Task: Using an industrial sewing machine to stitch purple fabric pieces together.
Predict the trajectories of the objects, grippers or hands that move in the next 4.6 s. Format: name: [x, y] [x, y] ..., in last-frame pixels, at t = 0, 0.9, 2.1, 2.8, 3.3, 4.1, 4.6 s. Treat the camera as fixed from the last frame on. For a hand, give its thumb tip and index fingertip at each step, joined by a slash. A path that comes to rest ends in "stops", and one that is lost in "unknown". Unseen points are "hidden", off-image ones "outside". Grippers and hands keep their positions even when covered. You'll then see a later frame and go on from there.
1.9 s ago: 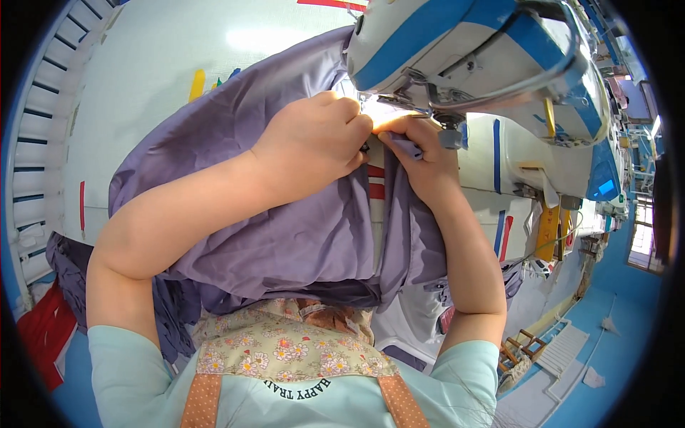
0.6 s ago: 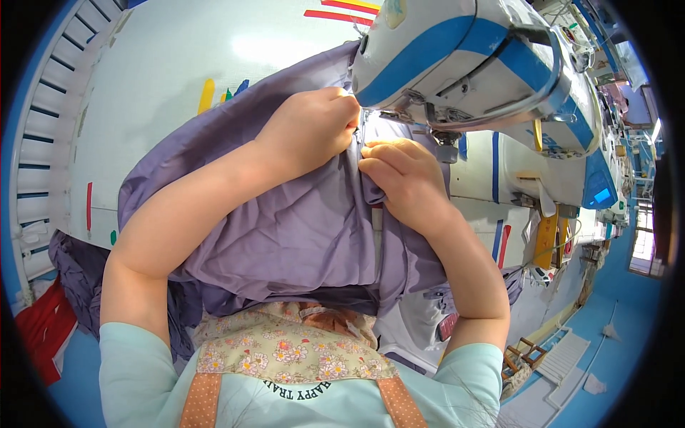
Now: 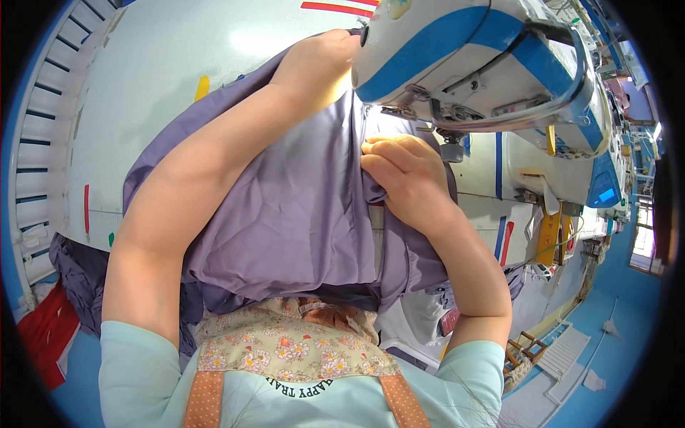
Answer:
purple fabric with zipper: [305, 193] [309, 227] [308, 229] [309, 216] [304, 203] [279, 231] [272, 227]
left hand: [344, 70]/[347, 63] [324, 187]/[351, 177] [320, 190]/[348, 179] [326, 173]/[353, 162] [320, 147]/[337, 130] [174, 190]/[180, 157] [170, 192]/[171, 169]
right hand: [378, 177]/[366, 165] [384, 164]/[380, 155] [372, 189]/[365, 178] [387, 179]/[370, 161] [387, 161]/[371, 139] [471, 270]/[472, 265] [300, 271]/[310, 270]

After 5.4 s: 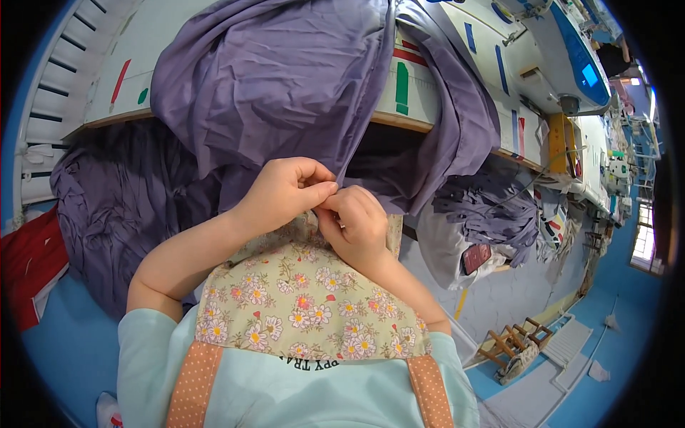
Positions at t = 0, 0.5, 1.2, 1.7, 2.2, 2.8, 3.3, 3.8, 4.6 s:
purple fabric with zipper: [305, 96] [304, 98] [303, 102] [307, 99] [326, 100] [337, 96] [326, 129] [321, 104] [317, 59]
left hand: [330, 186]/[333, 184] [327, 190]/[330, 191] [328, 190]/[327, 190] [324, 193]/[321, 192] [282, 135]/[280, 125] [307, 73]/[324, 51] [347, 95]/[360, 78] [342, 191]/[349, 169] [354, 159]/[349, 139]
right hand: [319, 206]/[324, 205] [320, 211]/[325, 205] [321, 210]/[329, 204] [353, 174]/[353, 181] [356, 177]/[357, 174] [345, 188]/[363, 192] [344, 193]/[353, 190] [347, 191]/[359, 190] [301, 110]/[305, 86]

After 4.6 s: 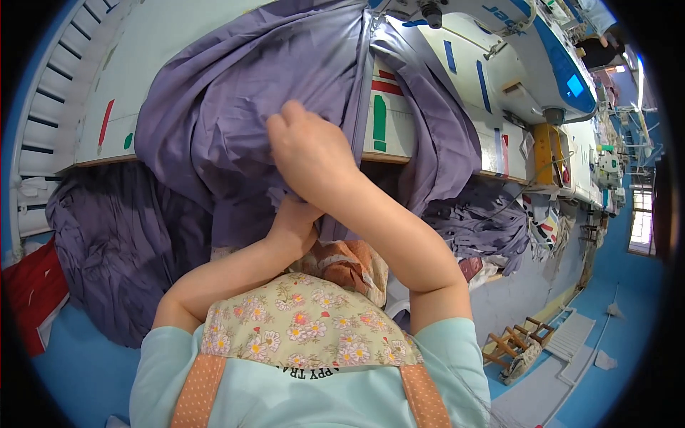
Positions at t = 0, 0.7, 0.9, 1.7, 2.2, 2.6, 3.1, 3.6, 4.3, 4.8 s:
purple fabric with zipper: [294, 96] [296, 124] [299, 123] [303, 112] [301, 114] [308, 118] stops
left hand: [336, 195]/[331, 172] [336, 199]/[337, 179] [334, 199]/[336, 176] [345, 170]/[350, 178] [339, 195]/[332, 176] [337, 197]/[328, 182] [330, 201]/[332, 194] [326, 200]/[327, 186] stops
right hand: [282, 150]/[284, 127] [371, 136]/[362, 115] [367, 164]/[345, 135] [341, 220]/[332, 199] [405, 79]/[411, 62] [490, 150]/[483, 131] [519, 204]/[521, 193] [516, 221]/[529, 211] [509, 223]/[515, 217] [521, 230]/[524, 229]

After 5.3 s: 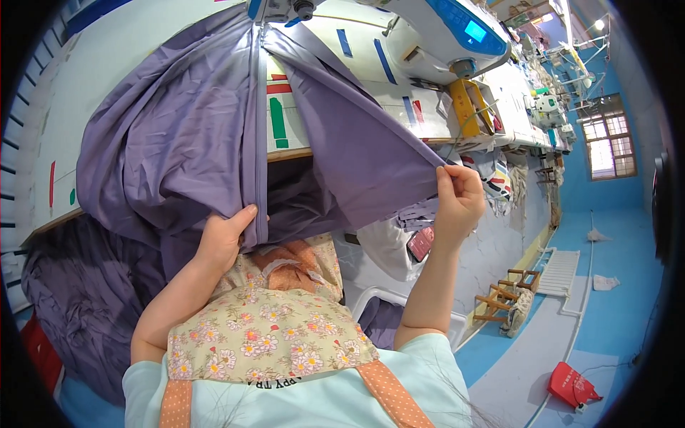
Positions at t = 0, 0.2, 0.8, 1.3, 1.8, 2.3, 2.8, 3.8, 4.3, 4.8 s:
purple fabric with zipper: [214, 139] [220, 141] [223, 155] [224, 166] [224, 169] [224, 169] [222, 146] [248, 145] [240, 150] [232, 154]
left hand: [252, 207]/[255, 199] [254, 210]/[253, 197] [265, 227]/[267, 203] [263, 234]/[266, 214] [264, 235]/[265, 216] [268, 235]/[268, 214] [229, 232]/[229, 219] [361, 84]/[360, 84] [249, 119]/[269, 104] [236, 130]/[257, 116]
right hand: [439, 170]/[444, 165] [429, 168]/[432, 162] [303, 266]/[295, 257] [289, 266]/[286, 256] [286, 268]/[279, 257] [280, 242]/[268, 221] [272, 229]/[260, 207] [263, 227]/[254, 210] [274, 233]/[264, 213] [282, 237]/[267, 214]

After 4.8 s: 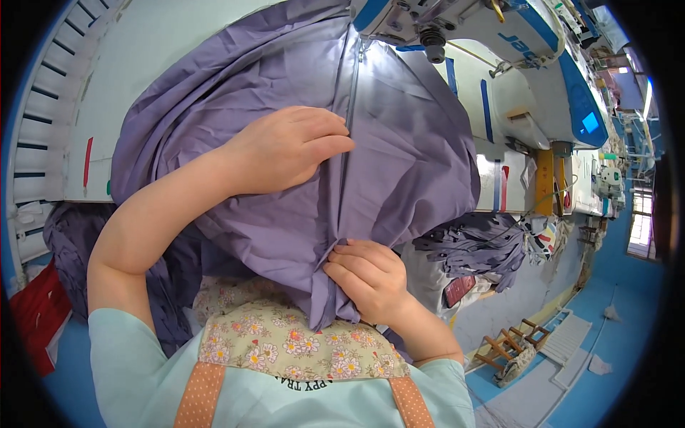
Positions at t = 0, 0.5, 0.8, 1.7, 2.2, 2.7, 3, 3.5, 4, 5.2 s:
purple fabric with zipper: [305, 187] [306, 148] [307, 136] [303, 132] [305, 130] [307, 127] [306, 128] [289, 121] [285, 109] [297, 115]
left hand: [313, 156]/[342, 148] [315, 163]/[347, 154] [318, 159]/[350, 151] [328, 120]/[362, 110] [330, 137]/[362, 127] [332, 113]/[363, 106] [332, 99]/[365, 92] [325, 114]/[346, 82] [287, 125]/[325, 103] [351, 224]/[370, 203]
right hand: [339, 286]/[330, 262] [350, 283]/[341, 261] [355, 276]/[346, 253] [373, 208]/[364, 184] [373, 203]/[364, 179] [379, 178]/[368, 154] [381, 154]/[370, 132] [384, 135]/[374, 113] [374, 151]/[357, 120] [455, 123]/[452, 110]

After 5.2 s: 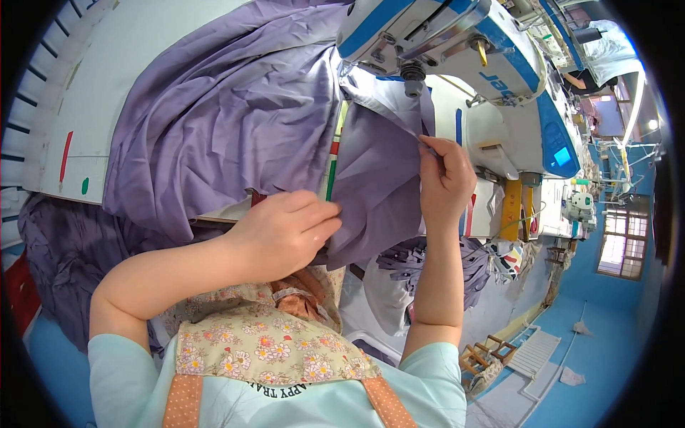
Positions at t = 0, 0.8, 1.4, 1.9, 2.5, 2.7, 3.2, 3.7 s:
left hand: [317, 244]/[337, 225] [391, 257]/[403, 232] [312, 221]/[323, 206] [295, 183]/[317, 165] [290, 199]/[311, 185] [293, 208]/[314, 190] [298, 198]/[304, 190] [289, 187]/[317, 166]
right hand: [427, 152]/[424, 139] [421, 159]/[424, 151] [351, 192]/[351, 185] [344, 199]/[343, 191] [343, 200]/[343, 193] [335, 202]/[333, 193] [330, 212]/[328, 195] [328, 205]/[325, 187]

